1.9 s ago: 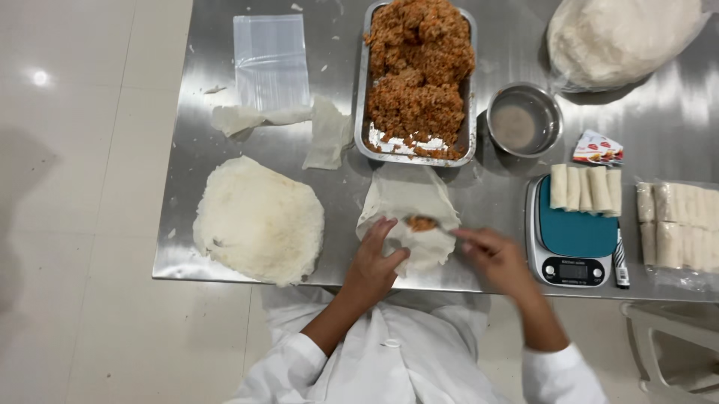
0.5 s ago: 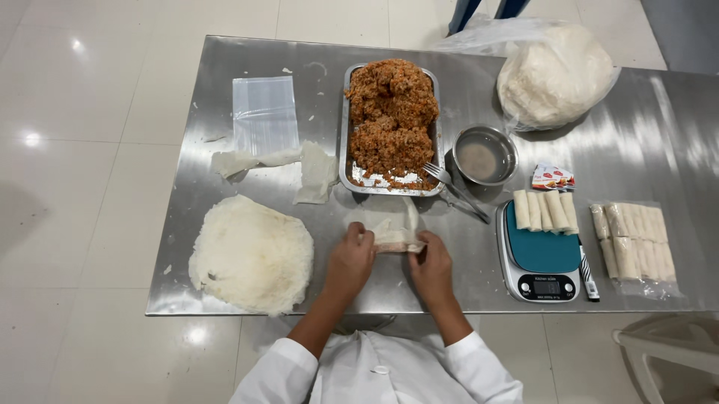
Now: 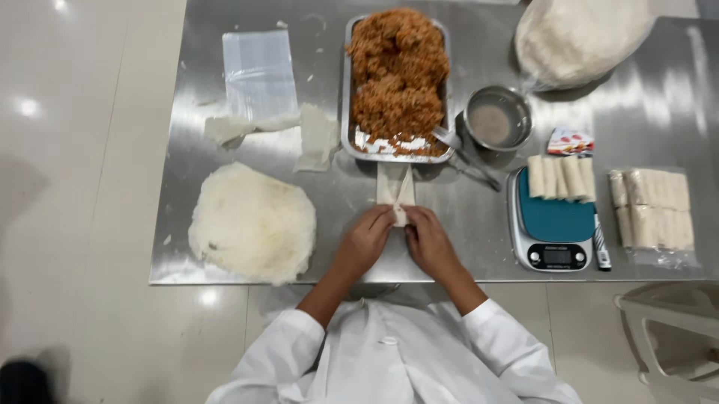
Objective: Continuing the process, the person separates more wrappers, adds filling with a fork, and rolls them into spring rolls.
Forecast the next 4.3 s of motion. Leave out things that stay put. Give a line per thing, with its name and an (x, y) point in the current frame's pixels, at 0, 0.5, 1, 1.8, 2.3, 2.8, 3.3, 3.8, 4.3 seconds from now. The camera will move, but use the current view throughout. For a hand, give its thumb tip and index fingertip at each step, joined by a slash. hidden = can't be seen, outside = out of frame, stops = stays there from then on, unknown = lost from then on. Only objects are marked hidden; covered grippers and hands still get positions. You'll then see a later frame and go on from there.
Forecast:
spring roll wrapper with filling: (395, 202) (397, 201) (406, 212) (402, 211) (406, 206) (408, 210) (404, 207) (404, 205) (401, 231)
left hand: (394, 228)/(396, 223) (389, 222)/(386, 218) (401, 233)/(396, 225) (405, 239)/(410, 231) (401, 227)/(402, 227) (406, 197)/(410, 199) (390, 209)/(399, 205) (394, 222)/(399, 213) (388, 214)/(391, 212)
right hand: (409, 232)/(406, 216) (407, 231)/(400, 225) (416, 233)/(418, 226) (489, 145)/(503, 146) (410, 217)/(422, 188) (420, 209)/(423, 203) (408, 224)/(406, 219) (405, 222)/(402, 215) (417, 220)/(416, 221)

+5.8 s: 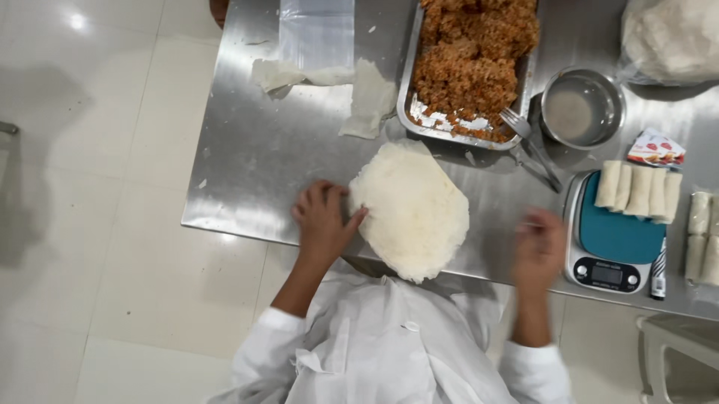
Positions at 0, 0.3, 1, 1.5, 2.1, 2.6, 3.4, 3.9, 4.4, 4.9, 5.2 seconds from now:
metal fork: (531, 147) (531, 147) (531, 147) (531, 147) (531, 147) (531, 147) (510, 132) (506, 113) (496, 131) (460, 226) (515, 137)
stack of round wrappers: (410, 210) (415, 208) (416, 200) (404, 217) (400, 222) (361, 217) (288, 165) stops
thin spring roll wrapper: hidden hidden hidden hidden (422, 224) (456, 231) (445, 204) (438, 195) (438, 195) (423, 189) (423, 177)
left hand: (365, 217)/(344, 201) (365, 220)/(365, 202) (365, 227)/(358, 202) (371, 223)/(371, 191) (365, 209)/(366, 188) (321, 187)/(321, 181) (415, 181)/(425, 169) (398, 183)/(387, 170) (404, 253)/(410, 247) (420, 236)/(418, 242) (433, 201)/(430, 206)
right hand: (530, 233)/(537, 218) (392, 232)/(396, 207) (408, 215)/(410, 212) (424, 233)/(400, 207) (438, 228)/(436, 204) (464, 235)/(466, 199) (528, 159)/(516, 139) (522, 138)/(507, 125) (509, 149)/(498, 142) (486, 248)/(476, 236) (506, 183)/(510, 159)

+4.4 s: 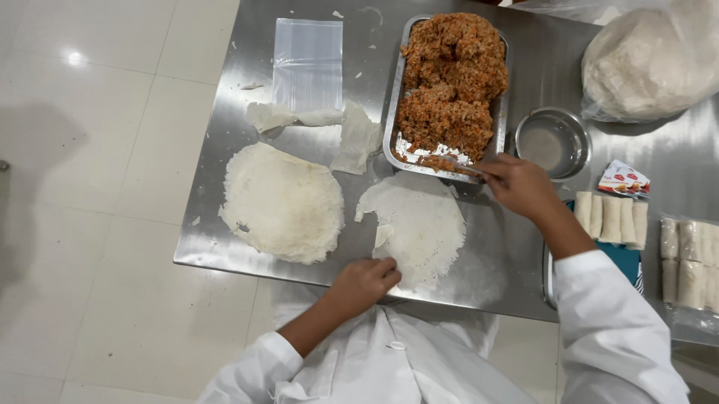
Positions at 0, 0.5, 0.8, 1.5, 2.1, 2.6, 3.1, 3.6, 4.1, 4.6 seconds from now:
metal fork: (472, 171) (445, 263) (490, 177) (490, 199) stops
thin spring roll wrapper: (416, 228) (408, 225) (408, 214) (406, 221) (407, 216) (411, 213) (412, 212) (415, 221) (421, 216) (420, 215)
left hand: (393, 286)/(399, 280) (408, 269)/(406, 275) (418, 234)/(416, 240) (414, 253)/(414, 255) (409, 259)/(409, 243) (403, 239)/(402, 237) (410, 246)/(413, 240) (408, 230)/(409, 217) (410, 218)/(409, 214) (415, 229)/(419, 223)
right hand: (486, 184)/(476, 177) (471, 278)/(461, 266) (486, 215)/(488, 193) (440, 248)/(430, 225) (424, 260)/(424, 245) (424, 244)/(433, 236) (421, 248)/(415, 241) (425, 243)/(419, 238) (429, 222)/(438, 224) (479, 198)/(487, 191)

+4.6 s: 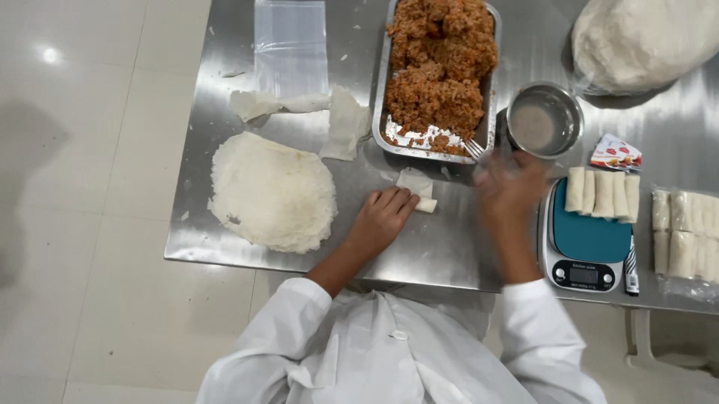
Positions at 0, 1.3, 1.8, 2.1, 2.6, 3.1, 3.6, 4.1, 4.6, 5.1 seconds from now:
stack of round wrappers: (273, 193) (273, 193) (405, 226) (421, 227) (420, 225) (414, 221) (405, 226) (405, 224) (382, 222) (387, 215)
thin spring roll wrapper: (418, 199) (508, 216) (591, 188) stops
left hand: (413, 213)/(417, 207) (371, 233)/(359, 210) (422, 269)/(429, 250) (374, 229)/(368, 227) (363, 236)/(365, 218) (397, 285)/(398, 286) (387, 282)/(389, 281) (380, 280)/(387, 284) (366, 263)/(338, 238) (377, 276)/(352, 240)
right hand: (477, 179)/(485, 172) (514, 227)/(521, 220) (578, 240)/(600, 198) (426, 244)/(438, 215) (403, 245)/(414, 228) (403, 277)/(404, 272) (400, 289)/(406, 263) (401, 304)/(396, 276) (426, 217)/(422, 208) (463, 259)/(455, 241)

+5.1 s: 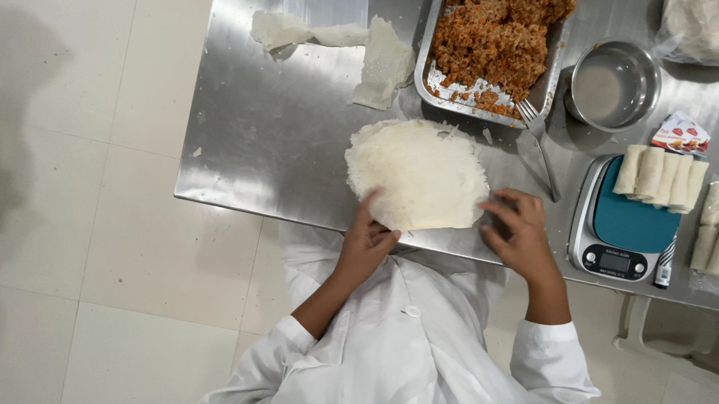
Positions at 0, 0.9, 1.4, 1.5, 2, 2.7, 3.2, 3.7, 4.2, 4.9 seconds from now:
stack of round wrappers: (417, 175) (437, 193) (399, 213) (400, 214) stops
left hand: (397, 238)/(373, 198) (386, 172)/(399, 187) (338, 207)/(359, 200) (341, 223)/(352, 211) (338, 245)/(346, 233) (355, 246)/(347, 232) (356, 249)/(340, 232) (354, 250)/(345, 238) (363, 253)/(340, 237) (364, 248)/(347, 235)
right hand: (489, 230)/(484, 210) (469, 231)/(471, 225) (411, 205)/(399, 195) (405, 213)/(398, 203) (358, 249)/(354, 230) (357, 249)/(361, 230) (360, 245)/(363, 229) (361, 248)/(363, 222) (364, 249)/(367, 225) (367, 247)/(374, 231)

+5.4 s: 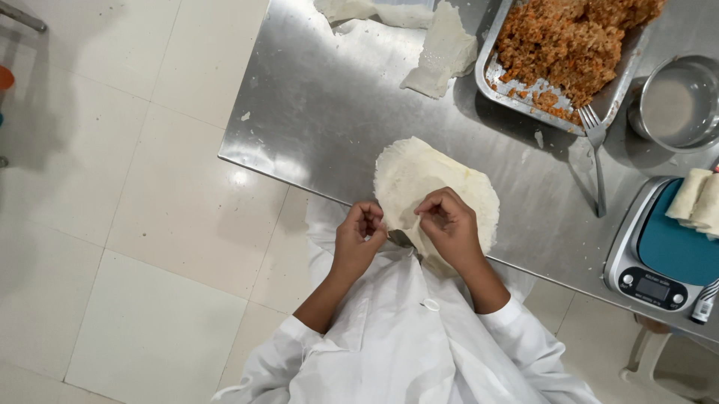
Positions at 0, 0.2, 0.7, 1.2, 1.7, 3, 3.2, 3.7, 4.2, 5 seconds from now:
stack of round wrappers: (436, 202) (437, 203) (441, 203) (422, 206) (441, 215) (436, 175) (437, 172) (434, 178) stops
left hand: (385, 234)/(379, 223) (394, 231)/(386, 219) (389, 232)/(380, 219) (375, 225)/(370, 218) (378, 222)/(371, 213) (391, 182)/(384, 170) (390, 180)/(388, 178) (390, 184)/(376, 168) (385, 174)/(382, 169) (386, 190)/(383, 176)
right hand: (424, 221)/(423, 218) (410, 230)/(408, 219) (414, 218)/(420, 219) (444, 210)/(436, 183) (413, 207)/(423, 202) (404, 186)/(416, 161) (389, 173)/(393, 156) (404, 162)/(398, 163) (401, 181)/(401, 176) (401, 182)/(405, 181)

